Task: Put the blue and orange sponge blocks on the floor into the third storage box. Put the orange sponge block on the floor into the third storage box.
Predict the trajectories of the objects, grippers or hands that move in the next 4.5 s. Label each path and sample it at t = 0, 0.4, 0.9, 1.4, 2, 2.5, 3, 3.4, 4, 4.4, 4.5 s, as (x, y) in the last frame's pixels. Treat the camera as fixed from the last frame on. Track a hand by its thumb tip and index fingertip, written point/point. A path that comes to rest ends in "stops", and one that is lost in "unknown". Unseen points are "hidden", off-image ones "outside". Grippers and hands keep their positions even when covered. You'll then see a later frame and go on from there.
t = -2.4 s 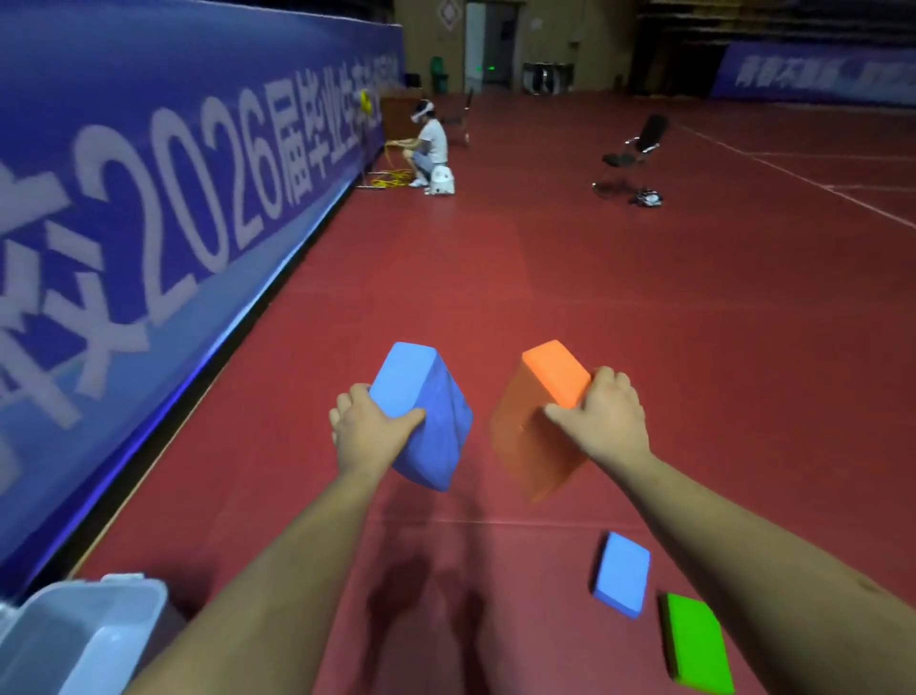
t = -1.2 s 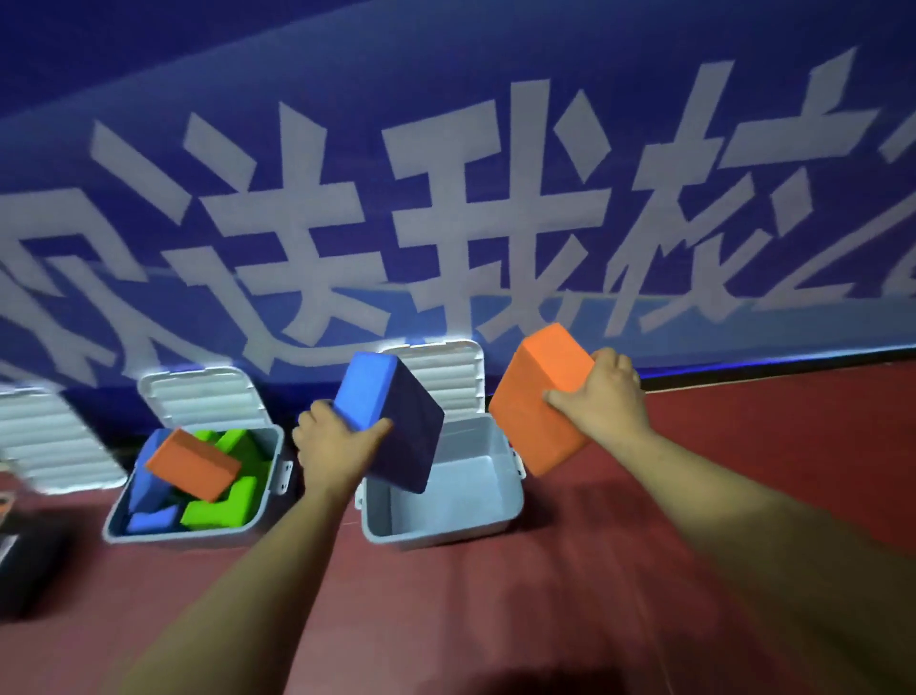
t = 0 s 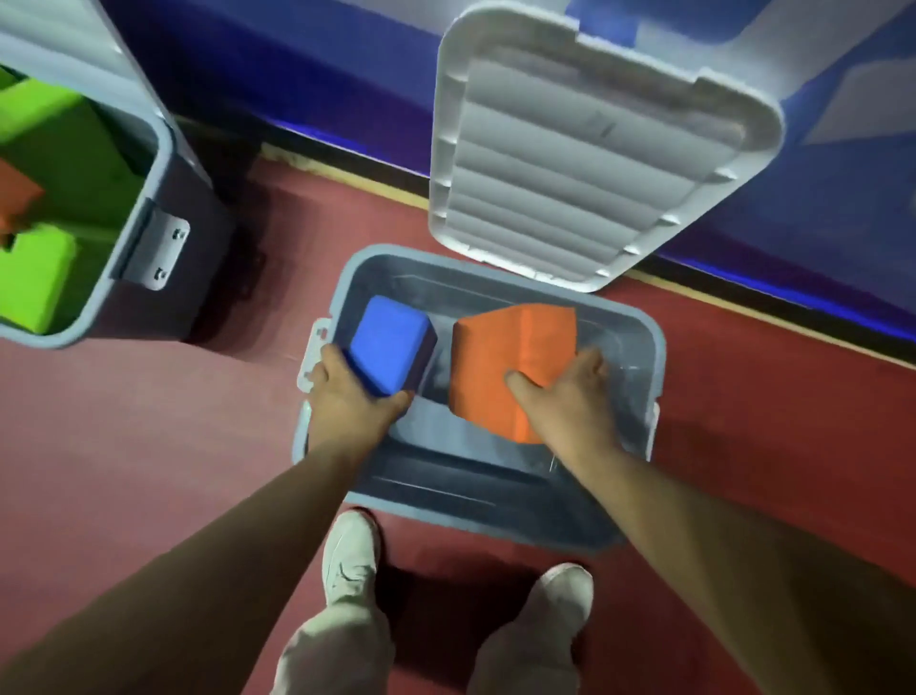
blue sponge block: (389, 348) (403, 324) (407, 331) (406, 353) (406, 353) (406, 353) hidden hidden hidden hidden hidden
orange sponge block: (511, 368) (476, 352) (453, 343) (482, 365) (482, 365) (482, 365) hidden hidden hidden hidden hidden
left hand: (416, 392)/(350, 360) (427, 354)/(371, 331) (395, 320)/(361, 316) unknown
right hand: (510, 369)/(571, 358) (460, 349)/(510, 351) (473, 324)/(507, 329) unknown

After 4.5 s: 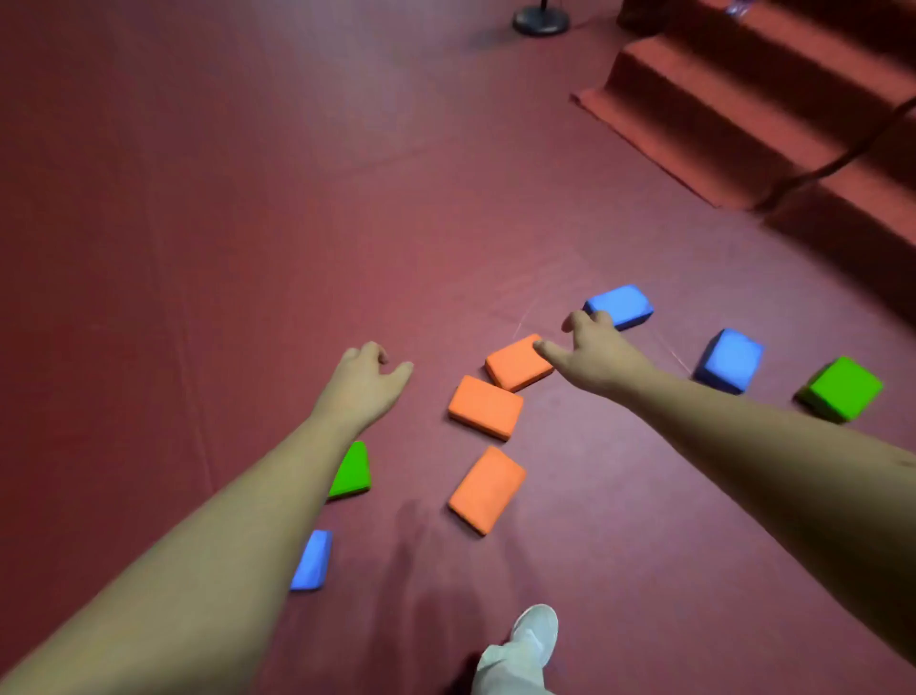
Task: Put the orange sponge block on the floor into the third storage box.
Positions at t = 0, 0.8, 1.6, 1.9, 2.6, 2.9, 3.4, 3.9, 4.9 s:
orange sponge block: (487, 489) (485, 486) (539, 425) (540, 429) (586, 378) (712, 312) outside outside hidden
orange sponge block: (485, 407) (485, 407) (484, 405) (478, 408) (513, 353) (598, 262) (770, 195) (900, 238) hidden
left hand: (407, 364)/(385, 366) (480, 457)/(472, 457) (470, 405)/(450, 401) (468, 405)/(455, 411) (521, 342)/(492, 340) (613, 253)/(577, 226) (837, 149)/(756, 110) outside unknown
right hand: (537, 341)/(567, 335) (507, 463)/(519, 472) (536, 414)/(564, 417) (540, 419)/(566, 429) (591, 375)/(617, 380) (730, 302)/(773, 311) outside outside unknown

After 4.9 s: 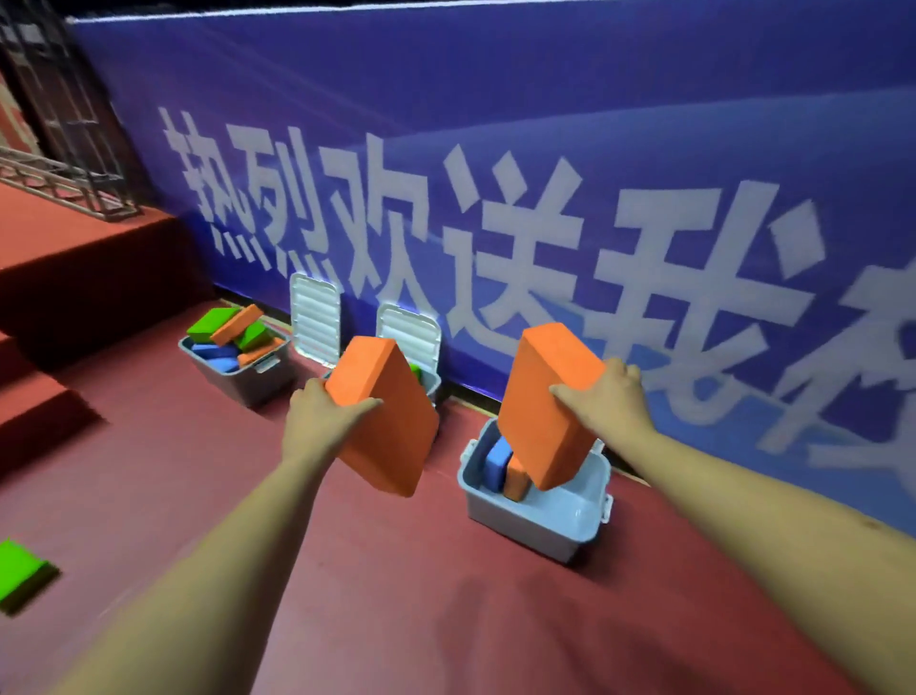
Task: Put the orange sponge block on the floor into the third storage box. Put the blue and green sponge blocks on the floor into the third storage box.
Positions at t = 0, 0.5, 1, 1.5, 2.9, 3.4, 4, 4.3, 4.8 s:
orange sponge block: (551, 404) (607, 369) (575, 370) (543, 467) (539, 488) (539, 488) (539, 488) hidden hidden
orange sponge block: (384, 416) (501, 360) (510, 375) (496, 462) (495, 478) (495, 478) (495, 478) (495, 478) hidden
left hand: (385, 397)/(340, 391) (504, 347)/(481, 342) (503, 379)/(495, 370) (480, 466)/(490, 447) (535, 302)/(528, 299) (548, 197)/(526, 189) (400, 295)/(360, 301) (136, 587)/(15, 663) unknown
right hand: (552, 387)/(603, 375) (612, 362)/(648, 361) (578, 388)/(594, 371) (551, 481)/(557, 462) (601, 302)/(616, 306) (626, 214)/(644, 214) (515, 243)/(519, 237) (361, 346)/(363, 325) unknown

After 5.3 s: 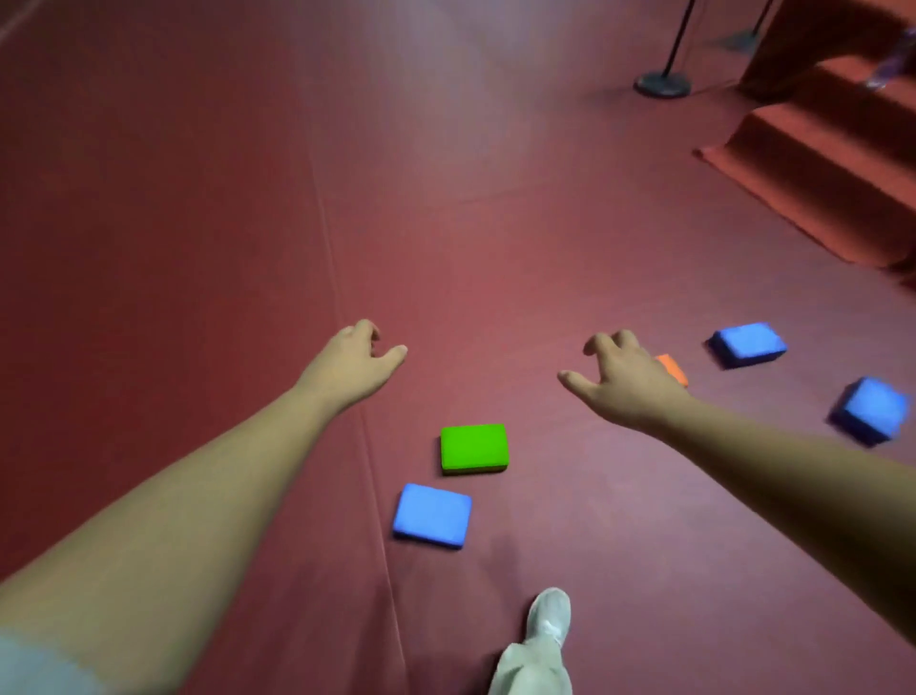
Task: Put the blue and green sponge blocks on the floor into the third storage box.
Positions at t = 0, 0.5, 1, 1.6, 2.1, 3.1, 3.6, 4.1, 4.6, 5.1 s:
blue sponge block: (432, 514) (432, 514) (432, 514) (419, 502) (409, 451) (451, 375) (559, 173) (713, 105) (855, 219) outside
green sponge block: (474, 447) (474, 447) (474, 447) (474, 447) (474, 446) (506, 377) (648, 206) (862, 165) outside hidden
left hand: (403, 347)/(379, 344) (416, 386)/(404, 389) (408, 474)/(403, 478) (407, 473)/(396, 488) (417, 437)/(391, 436) (459, 362)/(432, 357) (576, 146)/(527, 141) (752, 44)/(689, 30) (913, 207)/(875, 167) outside
right hand: (560, 372)/(589, 353) (496, 390)/(513, 383) (466, 473)/(481, 473) (444, 478)/(446, 484) (479, 439)/(492, 444) (504, 369)/(527, 366) (658, 171)/(703, 171) (889, 116)/outside outside unknown

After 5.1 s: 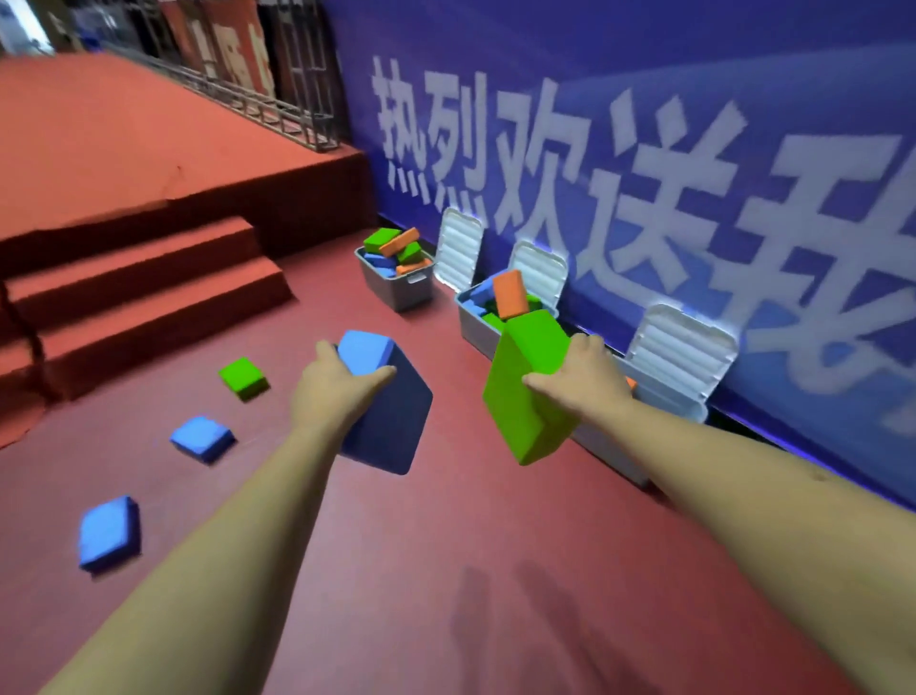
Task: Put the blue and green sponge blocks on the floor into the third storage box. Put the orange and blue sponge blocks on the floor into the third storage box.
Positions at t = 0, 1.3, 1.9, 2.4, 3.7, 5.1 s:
blue sponge block: (384, 401) (677, 205) (691, 260) (668, 345) (676, 299) hidden
green sponge block: (530, 385) (757, 252) (737, 279) (693, 359) (691, 310) hidden
left hand: (390, 366)/(342, 357) (666, 243)/(641, 235) (682, 285)/(661, 278) (675, 356)/(654, 350) (689, 252)/(682, 251) (457, 177)/(438, 183)
right hand: (520, 375)/(573, 347) (755, 280)/(804, 286) (731, 304)/(759, 306) (688, 372)/(713, 379) (731, 267)/(750, 274) (550, 162)/(554, 165)

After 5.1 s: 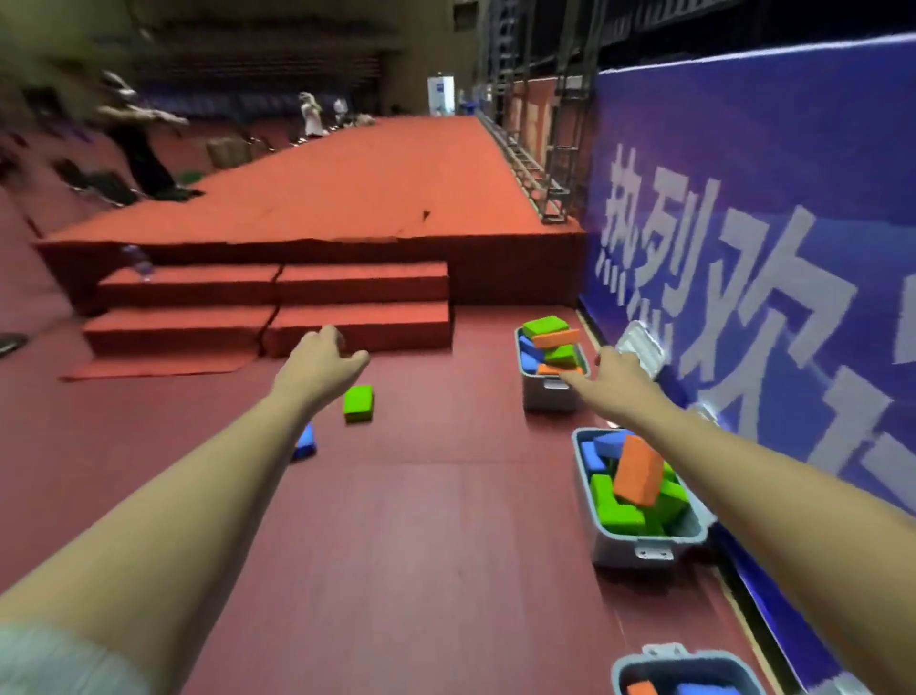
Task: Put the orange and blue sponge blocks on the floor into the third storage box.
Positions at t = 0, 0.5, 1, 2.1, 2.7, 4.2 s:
orange sponge block: hidden (132, 581) (132, 581) (132, 581) (132, 581) (159, 488)
left hand: (364, 353)/(342, 352) outside outside outside (75, 586)/(72, 603) (161, 471)/(132, 488)
right hand: (558, 373)/(594, 373) (99, 381)/(153, 366) (5, 387)/(50, 375) (21, 436)/(43, 430) (113, 522)/(123, 518) (192, 459)/(207, 454)

